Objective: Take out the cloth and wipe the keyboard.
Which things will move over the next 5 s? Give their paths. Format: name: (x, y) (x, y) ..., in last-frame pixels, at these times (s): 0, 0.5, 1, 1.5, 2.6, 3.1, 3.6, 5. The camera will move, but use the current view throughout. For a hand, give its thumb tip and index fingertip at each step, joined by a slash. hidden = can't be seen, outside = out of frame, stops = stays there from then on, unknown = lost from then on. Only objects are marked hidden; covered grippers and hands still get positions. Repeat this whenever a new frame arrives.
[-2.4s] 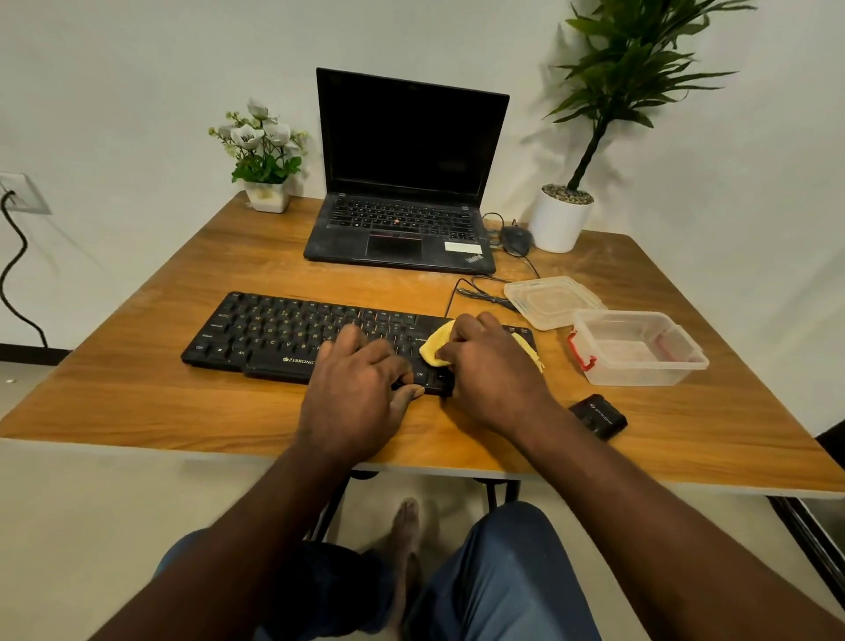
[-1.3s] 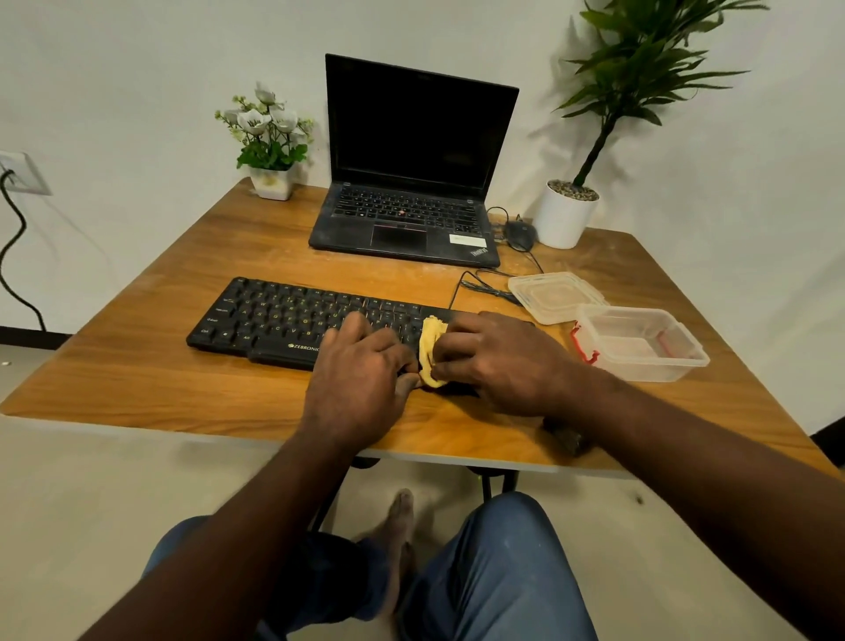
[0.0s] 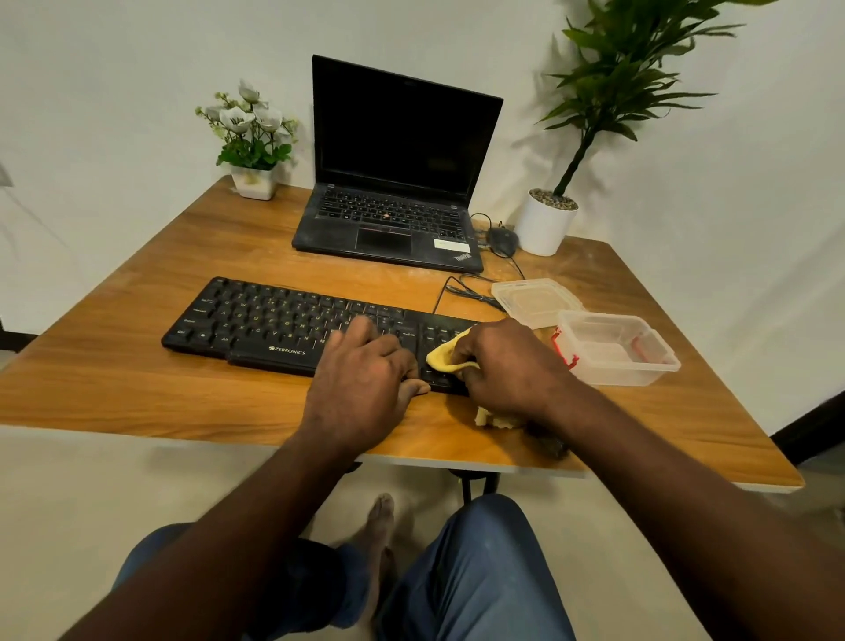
black external keyboard: (343, 336) (343, 336) (343, 336) (343, 336) (343, 336) (343, 336) (343, 336) (255, 341)
yellow cloth: (453, 359) (471, 393) (493, 366) (486, 403) (490, 353) (460, 347) (471, 378) (452, 384)
left hand: (431, 383)/(410, 373) (429, 384)/(410, 373) (433, 384)/(407, 376) (431, 384)/(405, 374) (430, 383)/(405, 369) (426, 381)/(403, 371) (424, 380)/(400, 370) (385, 403)/(377, 369)
right hand: (462, 369)/(446, 349) (453, 352)/(451, 338) (467, 324)/(466, 318) (459, 354)/(465, 345) (469, 326)/(458, 315) (473, 367)/(451, 344) (466, 395)/(458, 375) (461, 361)/(458, 348)

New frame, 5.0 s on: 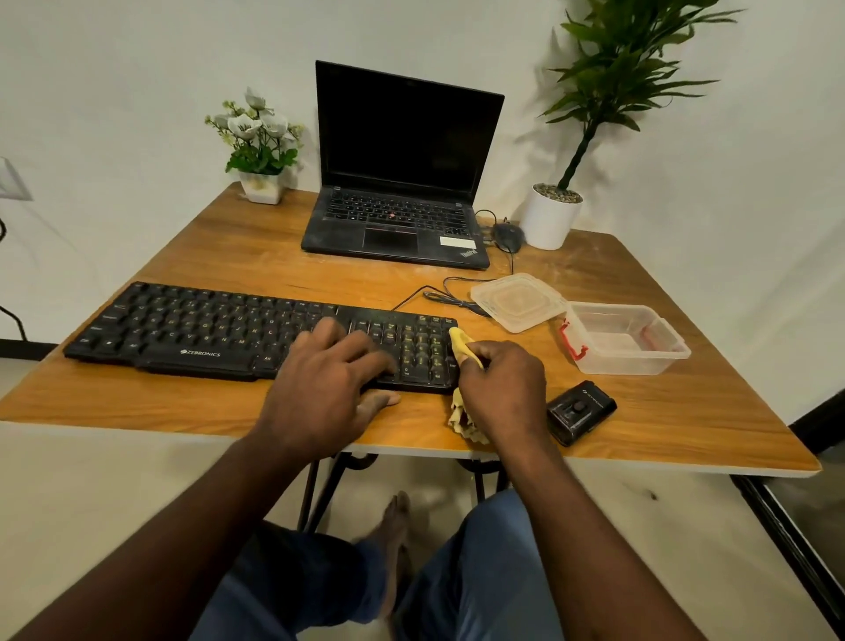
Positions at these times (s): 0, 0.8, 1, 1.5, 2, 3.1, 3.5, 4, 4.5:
yellow cloth: (462, 377) (457, 364) (457, 340) (457, 365) (379, 311) (403, 327) (416, 347) (441, 346) (450, 376)
left hand: (397, 396)/(388, 363) (410, 386)/(397, 329) (410, 384)/(394, 333) (412, 385)/(395, 334) (403, 375)/(379, 339) (406, 380)/(381, 339) (402, 382)/(380, 342) (406, 379)/(380, 341) (411, 382)/(387, 343)
right hand: (470, 354)/(467, 341) (468, 342)/(464, 328) (462, 324)/(461, 308) (472, 344)/(467, 326) (390, 312)/(385, 310) (411, 317)/(405, 311) (408, 368)/(395, 353) (438, 320)/(431, 309) (449, 383)/(442, 366)

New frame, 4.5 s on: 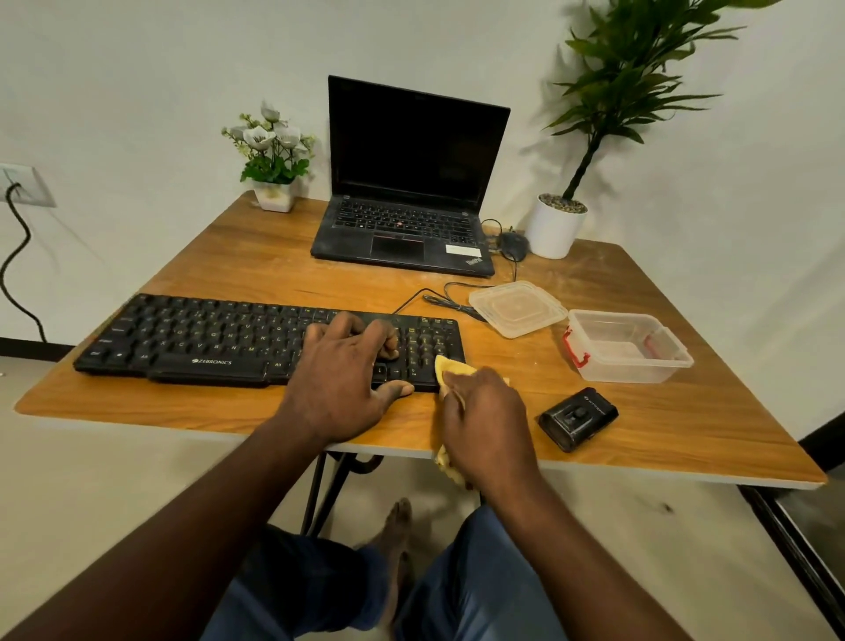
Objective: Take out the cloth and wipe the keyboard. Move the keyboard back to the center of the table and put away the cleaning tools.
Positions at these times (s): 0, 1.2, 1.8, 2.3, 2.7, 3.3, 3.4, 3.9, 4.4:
black external keyboard: (277, 342) (372, 309) (399, 292) (403, 284) (390, 287) stops
yellow cloth: (453, 379) (456, 412) (456, 412) (456, 412) (456, 412) (479, 358) (501, 336) (590, 361) (669, 327)
left hand: (414, 384)/(392, 346) (321, 341)/(303, 305) (350, 307)/(296, 255) (348, 297)/(299, 251) (423, 342)/(390, 358) (510, 316)/(517, 290) (527, 307)/(528, 277) (535, 340)/(543, 361) (630, 336)/(618, 321)
right hand: (451, 386)/(445, 370) (451, 322)/(449, 320) (481, 327)/(492, 305) (482, 317)/(491, 292) (445, 375)/(461, 343) (509, 339)/(511, 313) (520, 346)/(517, 310) (608, 327)/(607, 320) (698, 288)/(688, 283)

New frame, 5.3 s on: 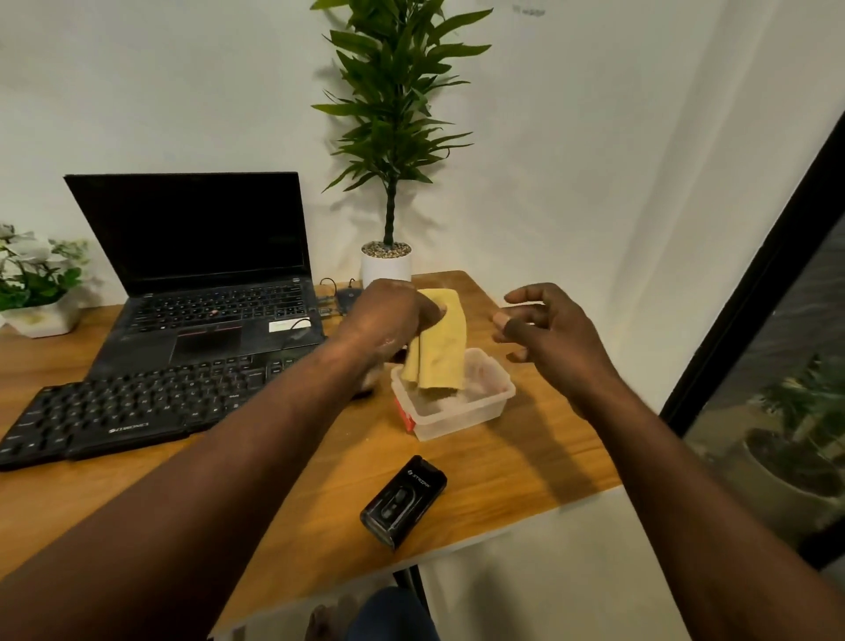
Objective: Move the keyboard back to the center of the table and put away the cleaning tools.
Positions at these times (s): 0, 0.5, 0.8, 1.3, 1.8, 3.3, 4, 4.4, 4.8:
yellow cloth: (437, 341) (460, 356) (463, 371) (446, 387) (444, 406) (439, 383) (439, 383) (439, 383) hidden
small black cleaning kit case: (404, 501) (404, 501) (404, 501) (404, 501) (404, 501) (448, 394) stops
translucent plastic lid: (403, 335) (403, 335) (403, 335) (403, 335) (403, 335) (403, 335) (414, 329) (456, 351) (451, 387)
left hand: (439, 311)/(432, 316) (418, 330)/(414, 325) (413, 380)/(420, 354) (416, 376)/(418, 343) (419, 399)/(415, 386) (441, 402)/(421, 381) (369, 330)/(363, 331) (392, 357)/(389, 332) (405, 416)/(401, 391)
right hand: (497, 313)/(504, 292) (492, 340)/(493, 317) (484, 347)/(486, 322) (466, 385)/(459, 334) (457, 403)/(444, 384) (467, 399)/(454, 381) (456, 335)/(457, 331) (503, 355)/(497, 337) (513, 385)/(489, 361)

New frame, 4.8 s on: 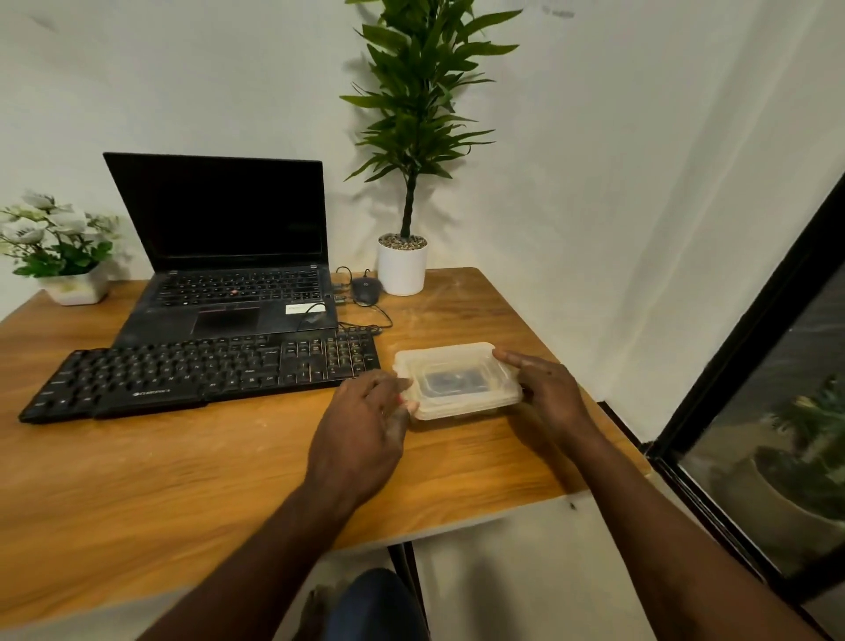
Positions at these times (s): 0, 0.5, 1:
translucent plastic lid: (457, 375) (444, 370) (439, 366)
clear plastic box with red latches: (458, 393) (446, 386) (441, 387)
left hand: (411, 399)/(408, 375) (414, 375)/(387, 341) (393, 346)/(389, 336)
right hand: (517, 378)/(496, 354) (488, 362)/(491, 340) (485, 353)/(490, 335)

